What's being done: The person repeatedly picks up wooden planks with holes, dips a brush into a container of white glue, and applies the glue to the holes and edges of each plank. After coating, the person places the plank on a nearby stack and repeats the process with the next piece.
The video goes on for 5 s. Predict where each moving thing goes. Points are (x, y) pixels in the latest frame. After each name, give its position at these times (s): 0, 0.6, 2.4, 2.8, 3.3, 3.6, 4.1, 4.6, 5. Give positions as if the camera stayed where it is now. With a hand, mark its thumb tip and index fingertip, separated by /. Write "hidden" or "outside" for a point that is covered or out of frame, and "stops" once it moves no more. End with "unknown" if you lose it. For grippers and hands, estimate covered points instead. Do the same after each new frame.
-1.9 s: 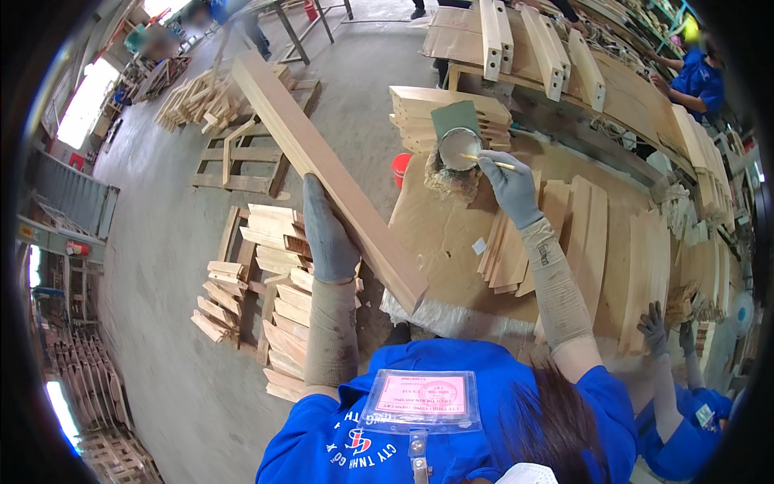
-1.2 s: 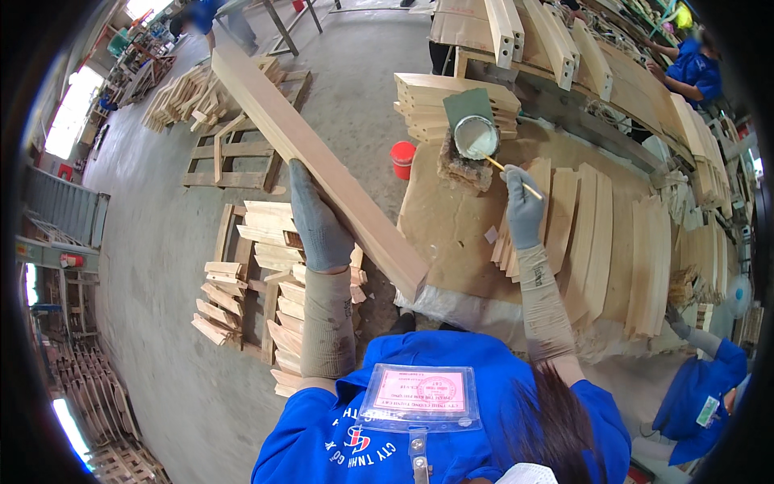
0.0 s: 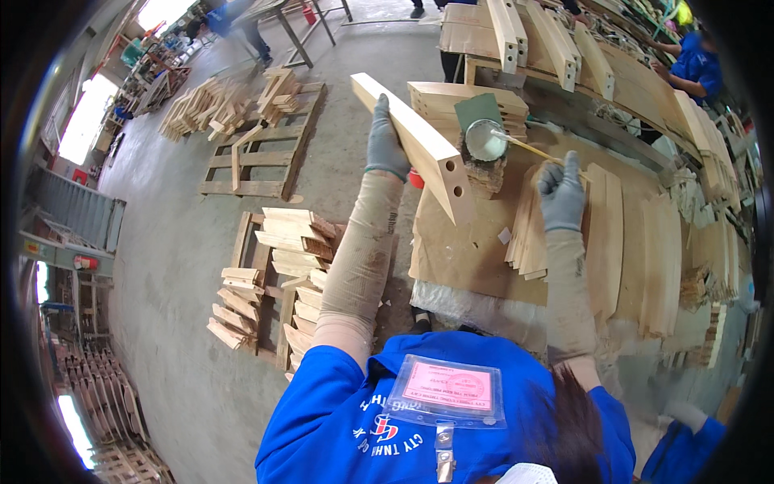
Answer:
thin wooden glue brush: (539, 152) (545, 182) (574, 209) (571, 201) (567, 170) (559, 191) (568, 226) (607, 186) (607, 189)
long wooden plank with two end holes: (411, 139) (447, 139) (462, 120) (452, 123) (453, 125) (449, 125) (446, 119) (444, 117) (432, 114)
left hand: (383, 94)/(403, 99) (419, 80)/(436, 99) (428, 61)/(453, 70) (419, 66)/(440, 74) (419, 66)/(436, 86) (414, 66)/(437, 75) (413, 63)/(436, 72) (408, 63)/(424, 73) (397, 59)/(409, 71)
right hand: (575, 155)/(561, 164) (600, 171)/(573, 175) (631, 212)/(604, 200) (627, 201)/(603, 194) (627, 177)/(603, 165) (617, 188)/(593, 180) (623, 209)/(600, 204) (622, 187)/(614, 179) (619, 185)/(608, 178)

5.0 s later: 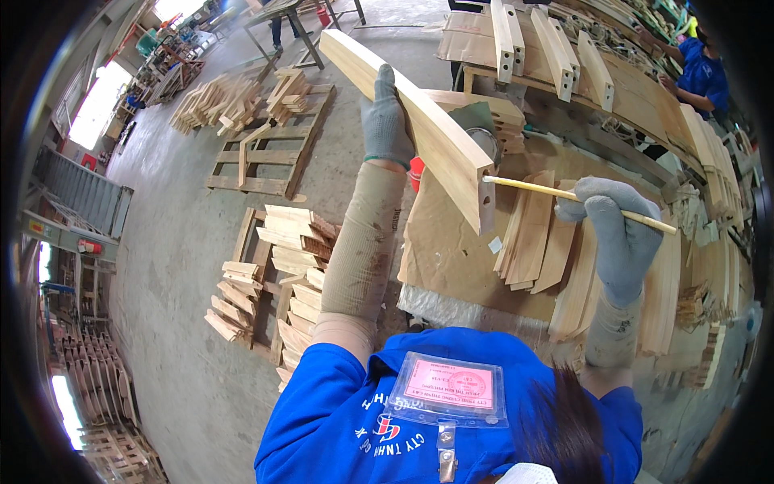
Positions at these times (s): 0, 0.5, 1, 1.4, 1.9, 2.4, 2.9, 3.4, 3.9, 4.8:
thin wooden glue brush: (580, 198) (587, 197) (581, 212) (580, 217) (617, 221) (638, 255) (645, 263) (642, 256) (667, 250) (701, 239)
long wooden plank with two end holes: (417, 121) (415, 118) (416, 119) (410, 115) (420, 116) (472, 117) (522, 114) (531, 109) (522, 109) (615, 101)
left hand: (384, 67)/(397, 78) (377, 66)/(393, 76) (376, 65)/(390, 77) (373, 64)/(384, 74) (379, 61)/(409, 76) (452, 59)/(489, 76) (502, 49)/(520, 74) (513, 43)/(532, 67) (504, 38)/(519, 60) (623, 59)/(634, 83)
right hand: (593, 194)/(582, 187) (614, 196)/(602, 188) (594, 204)/(581, 201) (590, 208)/(579, 203) (661, 232)/(644, 217) (676, 278)/(664, 263) (653, 269)/(651, 265) (636, 253)/(648, 243) (667, 284)/(680, 266) (711, 269)/(703, 245)

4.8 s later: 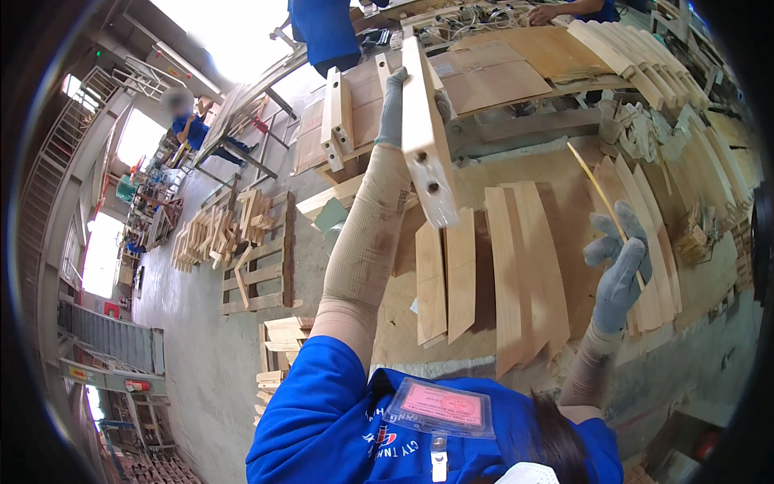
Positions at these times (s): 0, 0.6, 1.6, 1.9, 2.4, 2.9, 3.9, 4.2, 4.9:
thin wooden glue brush: (608, 206) (575, 184) (587, 200) (586, 203) (522, 216) (360, 254) (381, 275) (335, 288) (277, 347)
long wooden plank with two end holes: (422, 121) (425, 112) (452, 75) (461, 76) (357, 132) (255, 267) (262, 280) (269, 278) (272, 280)
left hand: (404, 68)/(431, 82) (414, 64)/(443, 74) (437, 41)/(451, 44) (455, 43)/(471, 45) (341, 60)/(367, 63) (229, 236)/(247, 234) (251, 249)/(262, 250) (259, 247)/(270, 247) (260, 245)/(271, 244)
right hand: (642, 239)/(619, 208) (579, 203)/(575, 184) (591, 213)/(587, 198) (591, 214)/(587, 202) (532, 219)/(528, 208) (360, 259)/(360, 250) (393, 277)/(389, 274) (356, 291)/(348, 286) (288, 355)/(274, 354)

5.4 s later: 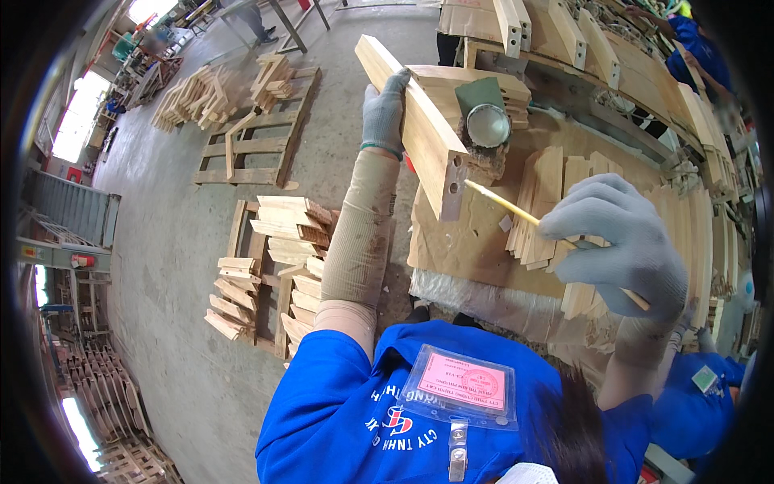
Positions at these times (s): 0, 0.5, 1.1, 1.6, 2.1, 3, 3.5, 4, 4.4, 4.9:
thin wooden glue brush: (556, 234) (677, 209) (655, 232) (642, 230) (633, 220) (613, 221) (589, 184) (529, 170) (510, 140) (522, 159)
long wooden plank with two end holes: (418, 121) (433, 83) (565, 42) (557, 43) (570, 48) (603, 46) stops
short wooden plank with side hole: (539, 200) (539, 200) (539, 200) (539, 200) (539, 200) (537, 202) (510, 203) (426, 164) (392, 168) (374, 163)
left hand: (404, 72)/(399, 81) (435, 25)/(476, 42) (587, 23)/(576, 24) (589, 33)/(576, 26) (596, 24)/(591, 9) (554, 202)/(533, 153) (525, 228)/(569, 199) (421, 153)/(435, 154) (395, 167)/(388, 154) (380, 167)/(367, 145)
right hand: (579, 275)/(578, 267) (670, 225)/(673, 211) (648, 239)/(650, 230) (635, 236)/(637, 228) (625, 229)/(628, 222) (601, 235)/(606, 223) (573, 230)/(583, 189) (517, 215)/(526, 177) (512, 139)/(512, 137) (530, 161)/(527, 156)

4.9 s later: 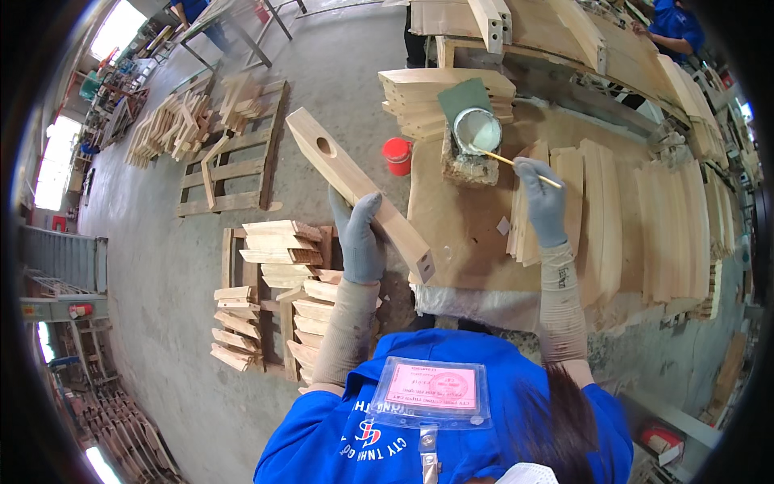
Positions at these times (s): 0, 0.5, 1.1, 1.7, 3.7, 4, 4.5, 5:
thin wooden glue brush: (515, 166) (503, 180) (511, 177) (544, 176) (572, 222) (614, 191) (610, 207) (609, 211)
short wooden plank with side hole: (360, 194) (368, 192) (384, 180) (434, 128) (470, 122) (457, 124) (451, 125) (437, 121)
left hand: (369, 199)/(350, 175) (374, 195)/(358, 173) (378, 167)/(379, 160) (410, 85)/(436, 94) (448, 69)/(477, 90) (436, 74)/(456, 84) (442, 82)/(425, 87) (429, 78)/(408, 81)
right hand: (524, 167)/(519, 162) (515, 188)/(508, 180) (537, 193)/(524, 186) (594, 169)/(575, 173) (614, 218)/(605, 213) (661, 203)/(646, 185) (609, 206)/(609, 194) (626, 208)/(618, 199)

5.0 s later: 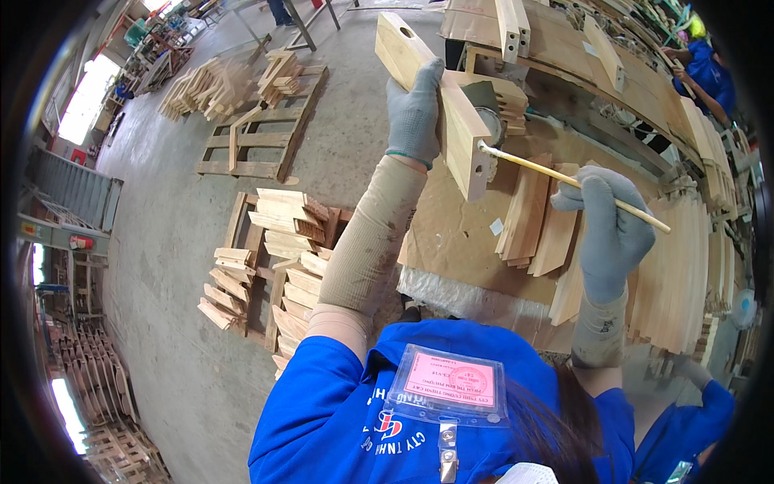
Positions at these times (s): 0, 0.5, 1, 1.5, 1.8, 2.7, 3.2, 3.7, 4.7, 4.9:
thin wooden glue brush: (576, 183) (573, 192) (564, 198) (594, 180) (585, 176) (687, 193) (618, 224) (604, 233) (521, 139) (510, 143)
short wooden plank with side hole: (440, 103) (443, 108) (435, 106) (439, 105) (449, 107) (458, 67) (515, 30) (504, 38) stops
long curved wooden plank: (572, 272) (572, 272) (572, 272) (572, 272) (572, 272) (572, 272) (572, 272) (572, 272) (353, 121) (312, 148)
left hand: (436, 63)/(423, 68) (437, 66)/(431, 73) (431, 62)/(431, 70) (436, 62)/(443, 69) (453, 62)/(458, 69) (486, 17)/(511, 29) (576, 25)/(568, 27) (569, 23)/(555, 6) (360, 153)/(354, 144) (326, 174)/(315, 163)
right hand: (593, 180)/(586, 173) (583, 189)/(576, 183) (563, 195)/(560, 187) (615, 181)/(609, 175) (583, 176)/(583, 166) (684, 220)/(688, 202) (602, 235)/(616, 224) (577, 246)/(597, 231) (522, 138)/(520, 135) (510, 141)/(511, 138)

